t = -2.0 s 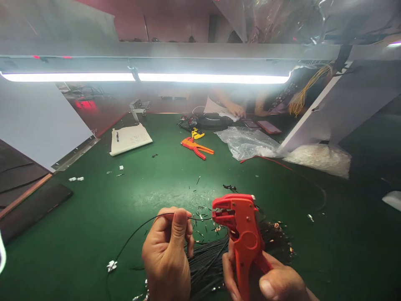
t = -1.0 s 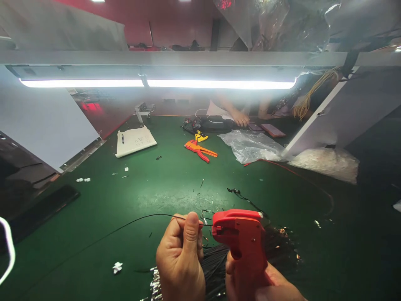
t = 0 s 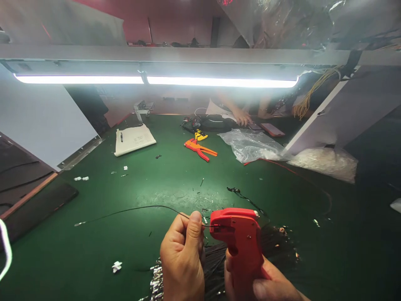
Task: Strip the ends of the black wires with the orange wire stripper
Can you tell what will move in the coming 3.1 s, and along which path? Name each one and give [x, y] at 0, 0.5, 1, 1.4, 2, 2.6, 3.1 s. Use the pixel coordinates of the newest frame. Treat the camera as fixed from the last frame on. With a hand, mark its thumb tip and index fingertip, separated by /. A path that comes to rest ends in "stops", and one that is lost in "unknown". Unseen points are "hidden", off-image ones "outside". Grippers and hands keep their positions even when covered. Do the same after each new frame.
thin black wire: [147, 207] [160, 208] [162, 207] [169, 213] [163, 214] stops
left hand: [201, 211]/[196, 240] [200, 214]/[196, 246] [204, 215]/[205, 233] [202, 212]/[197, 237] [206, 216]/[197, 244] stops
right hand: [256, 297]/[222, 272] [250, 293]/[236, 300] [254, 282]/[231, 281] [253, 299]/[220, 275] [253, 291]/[218, 273] [255, 293]/[232, 288] [254, 290]/[242, 292]

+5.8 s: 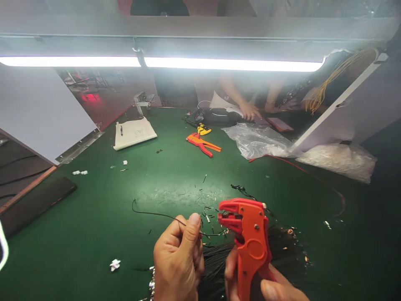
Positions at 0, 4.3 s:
thin black wire: [166, 216] [159, 195]
left hand: [203, 211]/[192, 247] [202, 222]/[210, 242]

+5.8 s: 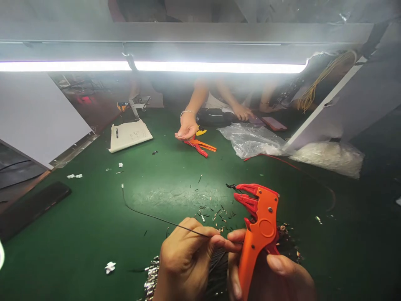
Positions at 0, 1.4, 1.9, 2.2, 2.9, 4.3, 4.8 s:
orange wire stripper: [263, 227] hidden [250, 223] [252, 223] [275, 219] [266, 218] [266, 217]
thin black wire: [163, 221] [175, 206] [190, 207] [184, 205] [202, 209] stops
thin black wire: hidden [183, 185] [183, 185] [183, 185] [183, 185] [184, 186] [178, 159]
left hand: [216, 237]/[225, 243] [199, 226]/[196, 249] [187, 248]/[192, 259] [183, 229]/[183, 251] [164, 223]/[176, 229] [175, 189]/[175, 182] [172, 167]/[171, 159]

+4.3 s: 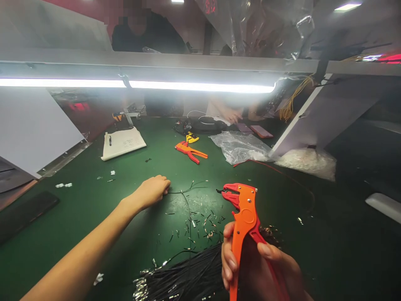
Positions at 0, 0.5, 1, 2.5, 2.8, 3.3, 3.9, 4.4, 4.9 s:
orange wire stripper: [246, 219] [245, 219] [245, 218] [246, 222] [246, 226] [235, 228] [249, 221] [230, 236] [233, 228]
thin black wire: [189, 212] [189, 212] [189, 212] [189, 212] [194, 211] [205, 199] [200, 215] [194, 229] [161, 237]
thin black wire: [175, 192] [170, 166] [174, 165] [161, 169] stops
left hand: [167, 196]/[168, 189] [164, 174]/[164, 167] [172, 174]/[168, 169] [192, 207]/[184, 204] [199, 234]/[193, 229] [207, 184]/[208, 198] [196, 184]/[194, 198] [214, 220]/[208, 225] [183, 217]/[184, 221]
right hand: [260, 246]/[230, 235] [261, 247]/[229, 237] [264, 248]/[230, 238] [263, 254]/[228, 242] [264, 260]/[229, 246] [250, 252]/[215, 235] [254, 247]/[225, 213] [246, 269]/[207, 247] [233, 270]/[212, 223]

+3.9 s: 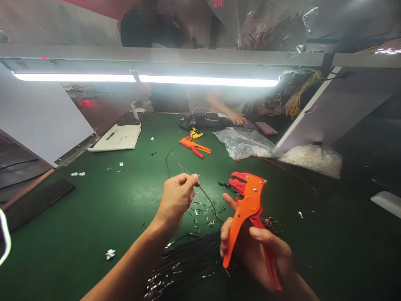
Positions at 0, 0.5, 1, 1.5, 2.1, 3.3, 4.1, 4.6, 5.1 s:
orange wire stripper: [249, 207] [230, 220] [234, 214] [227, 230] [220, 240] [217, 237] [222, 230] [222, 240] [227, 240]
thin black wire: [204, 191] [199, 196] [172, 198] [133, 203] [127, 208] [128, 206] [137, 203] [118, 191] [136, 194]
left hand: [200, 173]/[198, 186] [216, 205]/[211, 209] [188, 201]/[188, 205] [179, 206]/[182, 231] [190, 211]/[187, 240] [192, 217]/[191, 245] [186, 214]/[188, 241] [160, 196]/[164, 219] [172, 196]/[173, 219]
right hand: [253, 229]/[226, 200] [244, 248]/[209, 228] [232, 248]/[214, 210] [229, 269]/[205, 253] [220, 282]/[201, 269] [212, 270]/[201, 267] [222, 257]/[206, 260] [222, 260]/[196, 264] [234, 291]/[211, 289]

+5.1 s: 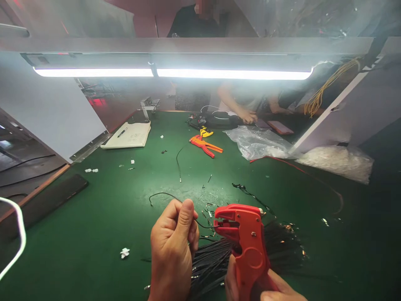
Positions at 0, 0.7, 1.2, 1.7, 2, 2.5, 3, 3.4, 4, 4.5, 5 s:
thin black wire: [175, 198] [178, 194] [180, 193] [181, 192] [182, 194] [185, 192] [183, 195] [182, 196] [182, 193] [186, 202] [185, 205]
left hand: [192, 197]/[193, 221] [196, 195]/[198, 216] [203, 195]/[200, 220] [202, 197]/[200, 222] [208, 199]/[202, 226] [211, 205]/[201, 230] [214, 206]/[198, 238] [209, 206]/[199, 237] [210, 207]/[201, 235] [209, 208]/[202, 238] [213, 212]/[200, 235]

